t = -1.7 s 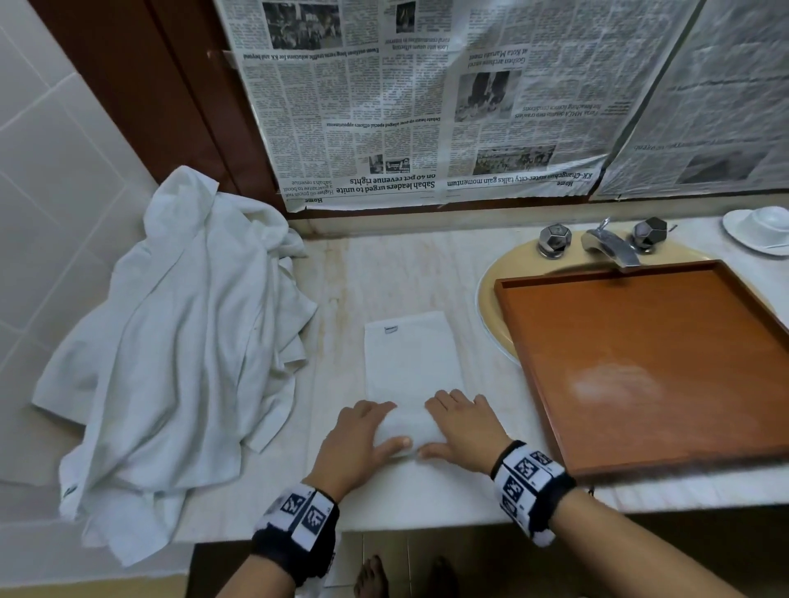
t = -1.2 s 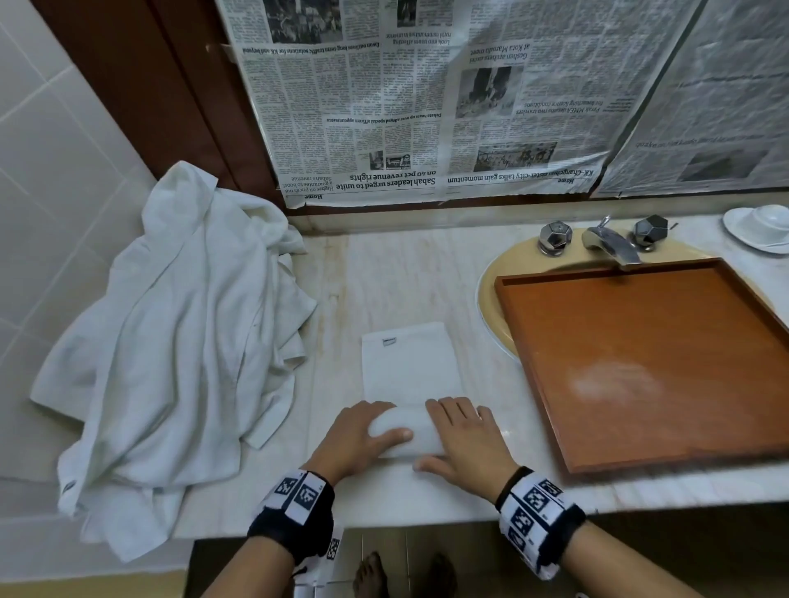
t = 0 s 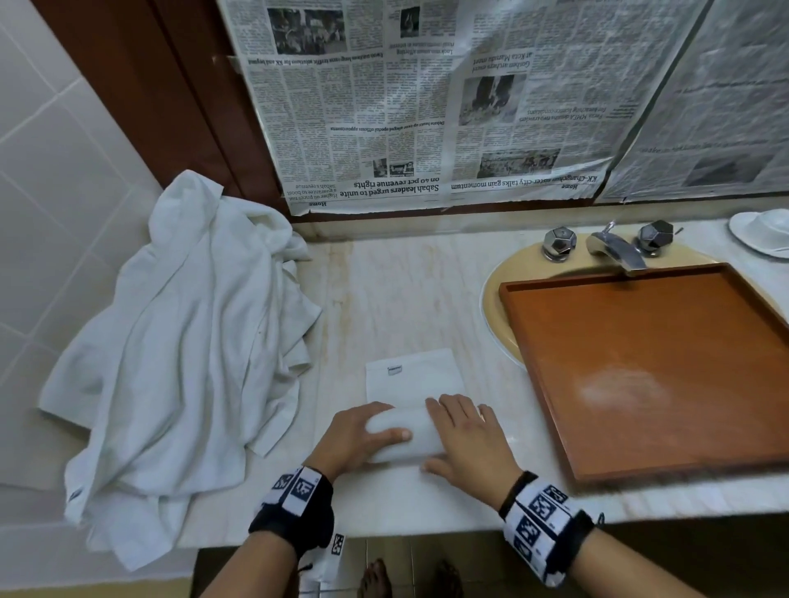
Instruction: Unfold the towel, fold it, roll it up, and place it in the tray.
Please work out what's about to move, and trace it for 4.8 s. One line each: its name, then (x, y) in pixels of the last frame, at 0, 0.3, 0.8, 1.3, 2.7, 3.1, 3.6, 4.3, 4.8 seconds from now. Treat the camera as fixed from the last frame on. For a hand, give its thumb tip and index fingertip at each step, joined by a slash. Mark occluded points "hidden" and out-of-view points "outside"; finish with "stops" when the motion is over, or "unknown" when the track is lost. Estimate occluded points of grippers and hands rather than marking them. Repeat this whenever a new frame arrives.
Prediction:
white hand towel: (412, 409) (409, 408) (416, 429) (415, 435) (540, 412) (545, 403) (539, 414) (536, 406) (540, 397)
left hand: (410, 434)/(402, 417) (415, 446)/(398, 404) (410, 443)/(396, 406) (421, 438)/(413, 413) (565, 391)/(564, 358) (599, 368)/(587, 337) (600, 368)/(591, 336) (589, 367)/(576, 330) (547, 366)/(534, 333)
right hand: (424, 476)/(436, 415) (414, 444)/(426, 405) (427, 461)/(435, 416) (436, 483)/(451, 423) (574, 437)/(585, 426) (596, 405)/(609, 413) (603, 417)/(604, 412) (603, 410)/(615, 404) (594, 392)/(619, 361)

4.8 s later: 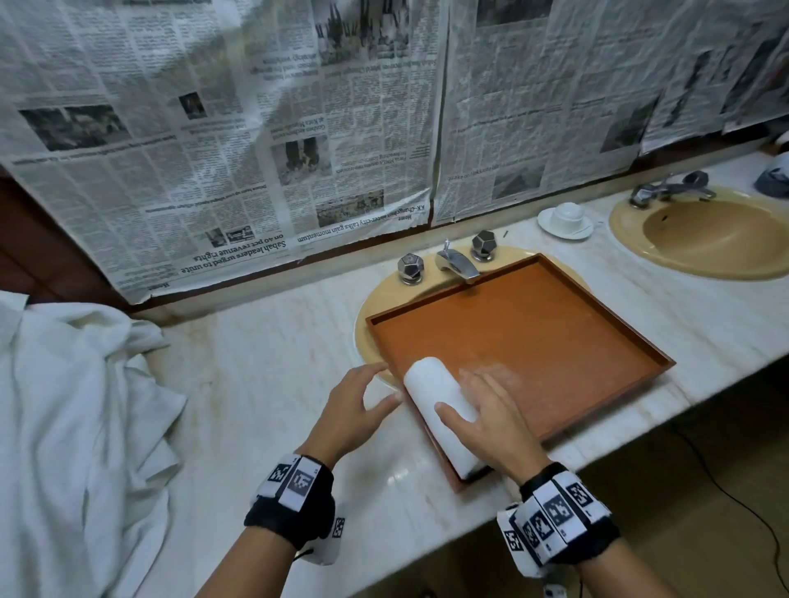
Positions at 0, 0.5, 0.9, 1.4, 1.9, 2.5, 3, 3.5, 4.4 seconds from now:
white hand towel: (441, 409) (449, 390) stops
white hand towel: (71, 438) (71, 438) (71, 438) (71, 438) (78, 469) (115, 454) (134, 472) (96, 501) outside
left hand: (401, 392)/(388, 362) (231, 475)/(216, 432) (78, 540)/(63, 490) outside outside (4, 428)/(2, 411) (15, 437)/(30, 423) outside outside
right hand: (440, 403)/(460, 367) (293, 452)/(318, 395) (167, 495)/(192, 429) (79, 402)/(109, 379) (70, 387)/(89, 387) (64, 401)/(68, 406) (100, 416)/(87, 424) (28, 438)/(17, 415) outside

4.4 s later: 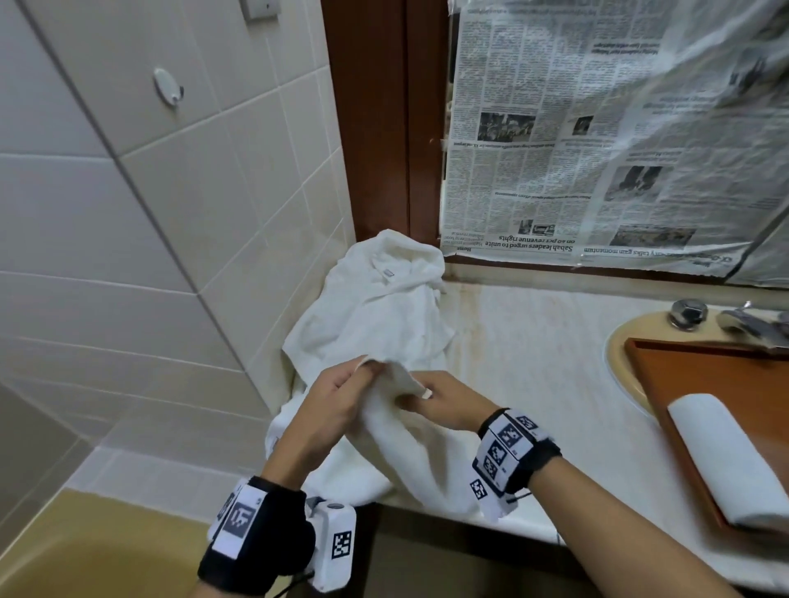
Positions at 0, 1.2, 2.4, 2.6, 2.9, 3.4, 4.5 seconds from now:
white hand towel: (407, 438) (699, 536) (590, 508) (582, 500) (572, 476) (565, 409) (523, 375)
left hand: (380, 355)/(389, 393) (568, 413)/(540, 432) (462, 367)/(455, 385) (461, 356)/(450, 384) (459, 329)/(444, 350) (474, 296)/(473, 309) (484, 308)/(468, 297)
right hand: (396, 401)/(405, 405) outside (751, 407)/(756, 422) (745, 395)/(739, 401) (735, 363)/(727, 366) (671, 311)/(665, 312) (567, 322)/(582, 303)

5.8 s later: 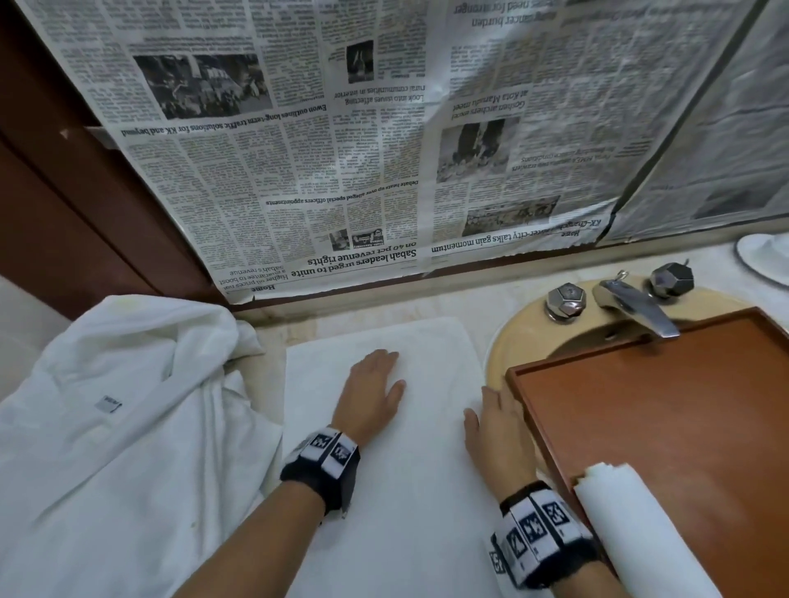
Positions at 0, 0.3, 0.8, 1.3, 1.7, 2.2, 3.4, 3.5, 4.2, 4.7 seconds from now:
white hand towel: (401, 475) (409, 475) (413, 478) (415, 483) (415, 482) (413, 475) (359, 477) (361, 478) (372, 510) (381, 533)
left hand: (401, 383)/(394, 357) (463, 356)/(476, 346) (455, 359)/(461, 359) (463, 367)/(471, 366) (444, 360)/(452, 360) (438, 342)/(444, 338) (312, 390)/(305, 360) (322, 395)/(298, 357) (352, 490)/(344, 443) (338, 526)/(328, 479)
right hand: (470, 418)/(483, 403) (487, 469)/(486, 443) (488, 489)/(487, 454) (486, 437)/(491, 429) (484, 435)/(495, 441) (472, 428)/(482, 436) (382, 409)/(387, 373) (384, 405)/(390, 370) (390, 486)/(395, 462) (405, 519)/(405, 501)

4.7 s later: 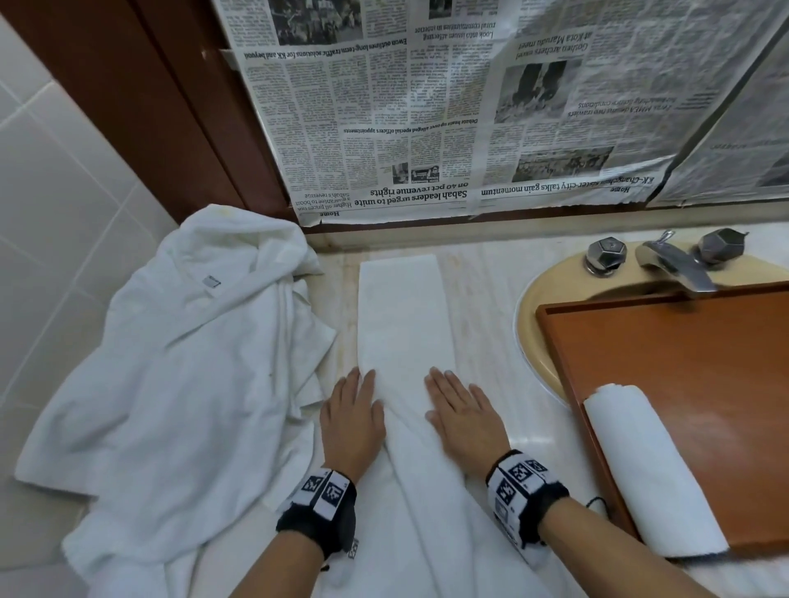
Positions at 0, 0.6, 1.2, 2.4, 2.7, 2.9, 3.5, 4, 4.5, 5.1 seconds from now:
white hand towel: (409, 419) (412, 438) (433, 432) (422, 445) (420, 449) (415, 445) (418, 438) (423, 421) (425, 419) (424, 437)
left hand: (376, 402)/(370, 374) (393, 432)/(382, 392) (411, 398)/(411, 369) (369, 439)/(380, 425) (367, 456)/(373, 429) (398, 468)/(396, 427) (401, 491)/(396, 443) (405, 404)/(396, 370) (417, 446)/(409, 405) (401, 519)/(387, 447)
right hand: (431, 409)/(432, 404) (441, 450)/(436, 425) (481, 427)/(488, 400) (369, 566)/(368, 566) (381, 565)/(370, 558) (433, 475)/(429, 442) (445, 499)/(449, 473) (456, 404)/(459, 372) (453, 464)/(453, 417) (455, 555)/(465, 519)

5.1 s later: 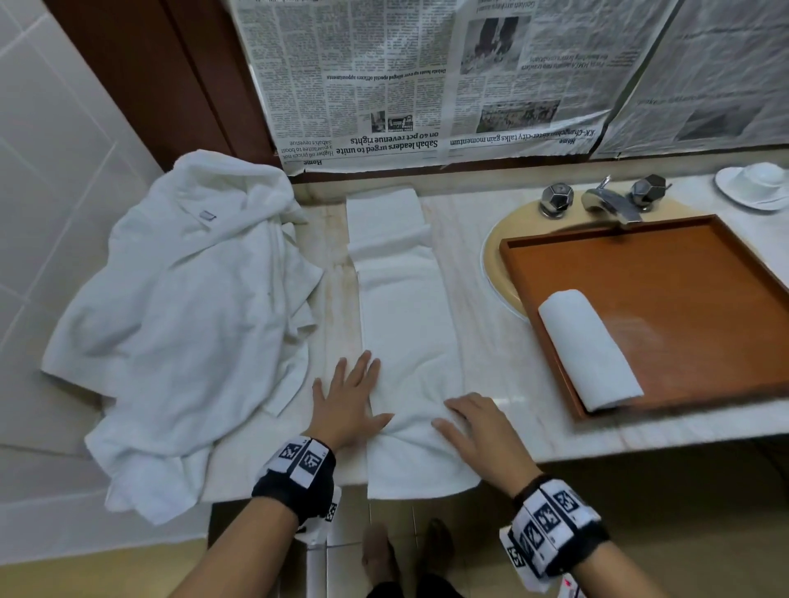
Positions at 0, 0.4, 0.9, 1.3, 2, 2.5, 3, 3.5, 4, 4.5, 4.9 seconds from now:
white hand towel: (407, 343) (414, 324) (420, 335) (416, 347) (406, 339) (414, 329) (414, 338) (416, 335) (417, 338) (417, 324) (415, 323)
left hand: (389, 413)/(375, 358) (406, 374)/(382, 330) (390, 411)/(392, 364) (401, 426)/(387, 388) (404, 417)/(402, 383) (403, 392)/(386, 359) (418, 485)/(416, 446) (403, 447)/(405, 440) (407, 450)/(407, 447) (411, 439)/(414, 427) (399, 408)/(396, 411)
right hand: (436, 424)/(443, 404) (465, 390)/(462, 380) (462, 419)/(460, 415) (439, 484)/(430, 476) (420, 418)/(423, 388) (458, 373)/(465, 352) (452, 470)/(444, 442) (469, 439)/(459, 429) (462, 476)/(461, 452) (460, 420)/(465, 421) (463, 403)/(465, 407)

